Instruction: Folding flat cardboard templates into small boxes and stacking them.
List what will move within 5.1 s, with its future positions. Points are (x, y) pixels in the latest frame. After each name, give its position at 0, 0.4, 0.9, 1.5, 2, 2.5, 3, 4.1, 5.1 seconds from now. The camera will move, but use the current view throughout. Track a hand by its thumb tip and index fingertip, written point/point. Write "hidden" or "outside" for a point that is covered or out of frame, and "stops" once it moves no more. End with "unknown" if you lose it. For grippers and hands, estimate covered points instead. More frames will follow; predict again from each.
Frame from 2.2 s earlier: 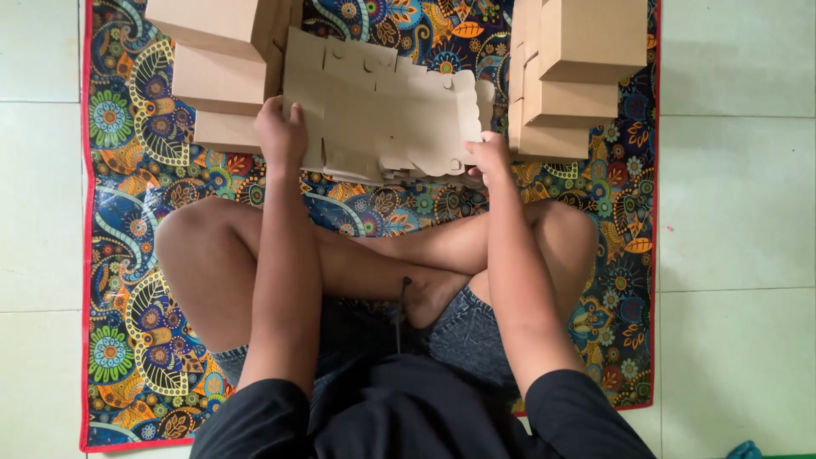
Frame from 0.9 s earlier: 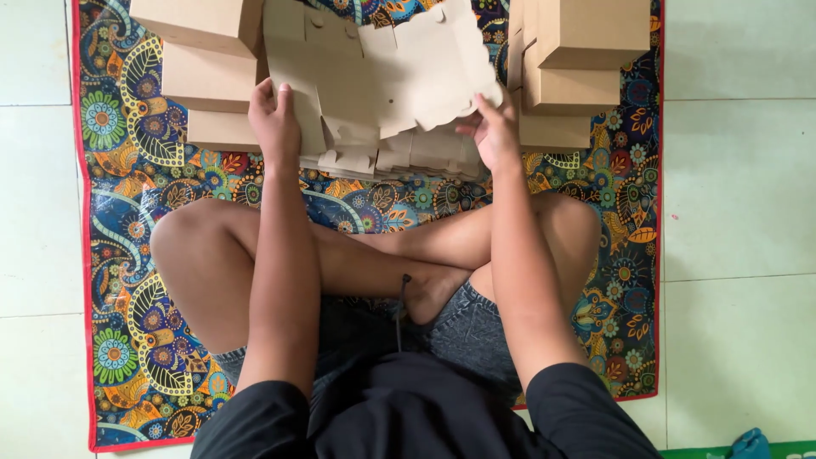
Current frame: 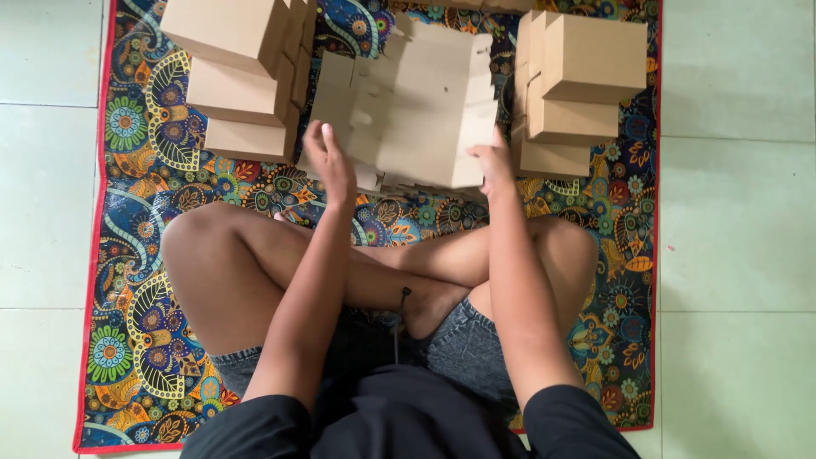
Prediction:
flat die-cut cardboard box template: (423, 108) (436, 106) (435, 108) (430, 106) (423, 109) (420, 104) (417, 100) (417, 122) (409, 133)
left hand: (321, 120)/(309, 111) (261, 72)/(256, 30) (289, 70)/(261, 28) (302, 86)/(269, 37) (332, 117)/(347, 119) (416, 150)/(407, 125) (416, 163)/(408, 133) (383, 143)/(362, 129) (396, 154)/(389, 144)
right hand: (466, 154)/(486, 128) (473, 160)/(479, 144) (470, 162)/(476, 139) (467, 154)/(471, 130) (467, 156)/(481, 128) (438, 127)/(435, 111) (401, 139)/(421, 122) (474, 126)/(461, 127) (410, 160)/(424, 155)

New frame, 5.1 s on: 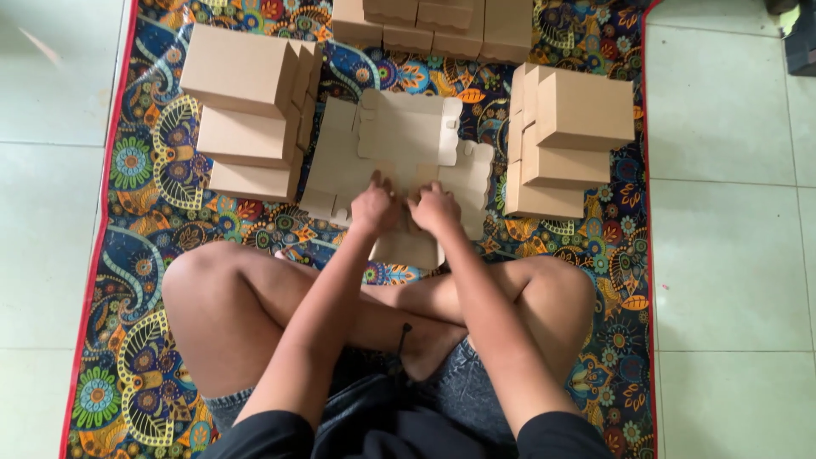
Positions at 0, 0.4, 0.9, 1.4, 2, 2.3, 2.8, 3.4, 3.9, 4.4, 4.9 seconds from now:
flat die-cut cardboard box template: (408, 172) (406, 178) (398, 201) (393, 204) (398, 202) (397, 202) (400, 209) (397, 213) (398, 212) (408, 192) (416, 146)
left hand: (396, 192)/(389, 183) (386, 190)/(381, 191) (363, 159)/(335, 165) (373, 168)/(339, 157) (401, 191)/(381, 170) (394, 177)/(378, 171) (377, 178)/(378, 149) (379, 178)/(376, 152) (383, 183)/(369, 153) (378, 170)/(362, 152) (386, 166)/(358, 136)
right hand: (409, 197)/(423, 192) (439, 176)/(440, 188) (438, 177)/(454, 173) (401, 183)/(412, 169) (408, 200)/(415, 182) (410, 196)/(415, 182) (428, 174)/(451, 158) (416, 188)/(423, 158) (426, 190)/(435, 155) (459, 166)/(458, 145) (465, 141)/(487, 125)

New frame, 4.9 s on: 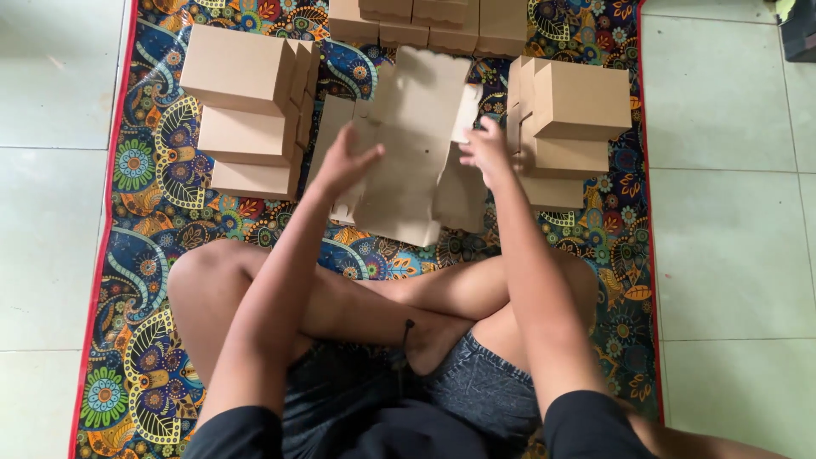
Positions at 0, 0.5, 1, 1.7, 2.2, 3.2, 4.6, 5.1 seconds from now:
left hand: (383, 165)/(355, 138) (363, 188)/(356, 159) (391, 235)/(385, 191) (385, 205)/(394, 171) (382, 205)/(396, 183) (390, 203)/(378, 169) (358, 195)/(346, 177) (361, 190)/(346, 178)
right hand: (459, 140)/(480, 124) (414, 220)/(408, 187) (430, 229)/(417, 204) (436, 203)/(434, 186) (427, 216)/(415, 196) (421, 229)/(420, 193) (420, 223)/(423, 201) (424, 212)/(425, 191)

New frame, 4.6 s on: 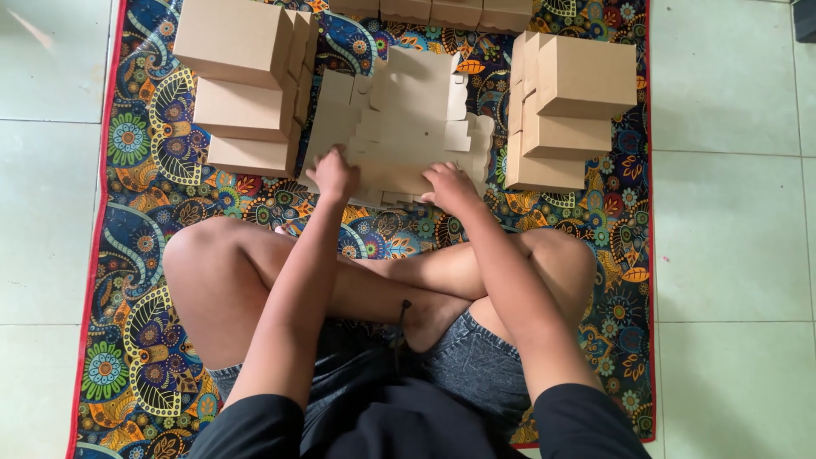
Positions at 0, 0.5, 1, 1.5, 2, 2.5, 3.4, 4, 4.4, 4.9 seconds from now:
flat die-cut cardboard box template: (405, 128) (413, 121) (412, 136) (415, 162) (414, 161) (418, 160) (409, 166) (405, 174) (394, 166) (392, 163)
left hand: (358, 166)/(345, 147) (360, 161)/(345, 147) (359, 138)/(378, 155) (393, 171)/(385, 170) (401, 182)/(394, 179) (410, 197)/(400, 189) (363, 165)/(362, 167) (353, 168)/(356, 164) (346, 162)/(349, 158) (355, 164)/(357, 159)
right hand: (421, 197)/(425, 173) (425, 185)/(427, 163) (413, 168)/(415, 172) (417, 180)/(429, 168) (418, 175)/(432, 168) (423, 182)/(431, 176) (457, 176)/(469, 157) (449, 200)/(463, 146) (454, 217)/(460, 154) (445, 188)/(446, 159)

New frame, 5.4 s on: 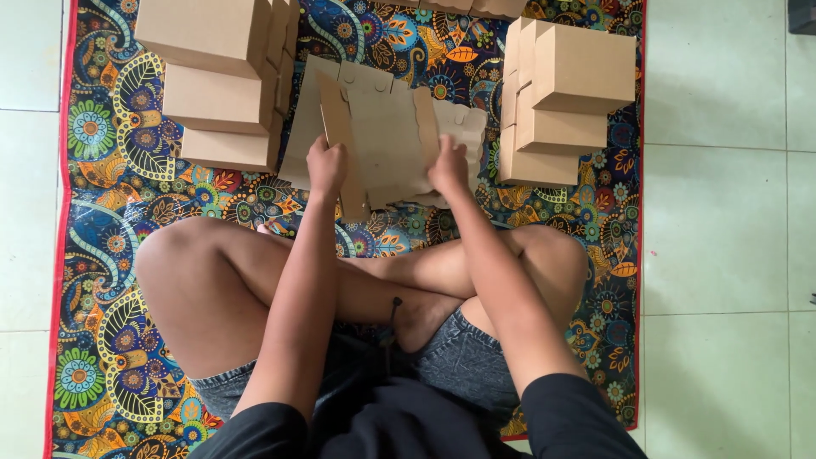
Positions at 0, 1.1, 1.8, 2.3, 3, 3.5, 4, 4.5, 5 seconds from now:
flat die-cut cardboard box template: (380, 148) (386, 142) (389, 146) (393, 150) (409, 107) (419, 111) (424, 117) (427, 110) (425, 108)
left hand: (339, 151)/(343, 140) (379, 163)/(373, 156) (391, 159)/(374, 159) (384, 158)/(368, 157) (400, 183)/(404, 173) (340, 137)/(359, 145) (365, 151)/(366, 155) (380, 156)/(381, 161) (385, 155)/(385, 161)
right hand: (434, 169)/(442, 145) (415, 155)/(403, 127) (390, 140)/(396, 121) (412, 191)/(424, 175) (457, 93)/(463, 70) (420, 180)/(418, 178) (396, 170)/(400, 177) (396, 165)/(399, 170) (398, 161)/(396, 162)

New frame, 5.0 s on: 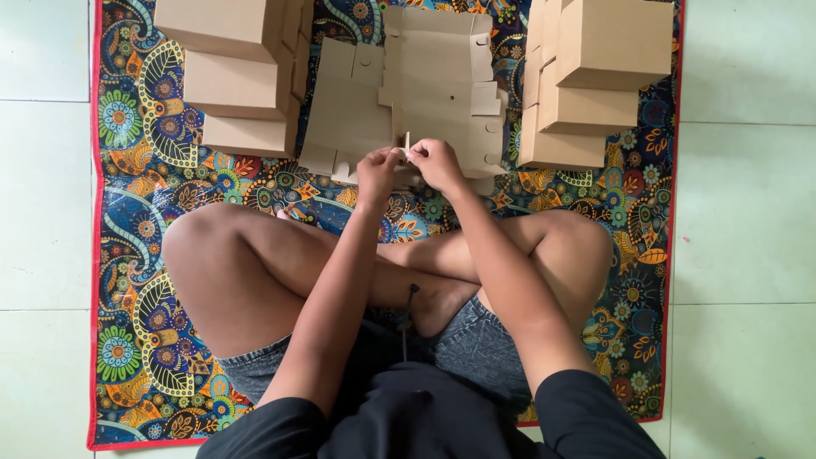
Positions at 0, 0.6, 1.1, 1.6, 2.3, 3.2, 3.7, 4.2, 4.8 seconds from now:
flat die-cut cardboard box template: (440, 99) (436, 101) (439, 103) (428, 90) (406, 93) stops
left hand: (397, 149)/(398, 155) (400, 152)/(399, 159) (406, 157)/(397, 153) (372, 147)/(370, 129) (422, 152)/(415, 151) (422, 164)/(427, 151) (422, 160)/(424, 151) (423, 163)/(426, 152) (425, 166)/(429, 158)
right hand: (411, 155)/(409, 155) (408, 156)/(406, 156) (415, 163)/(405, 153) (486, 125)/(510, 106) (451, 155)/(454, 148) (435, 159)/(441, 151) (435, 158)/(440, 150) (433, 155)/(438, 149) (427, 158)/(430, 156)

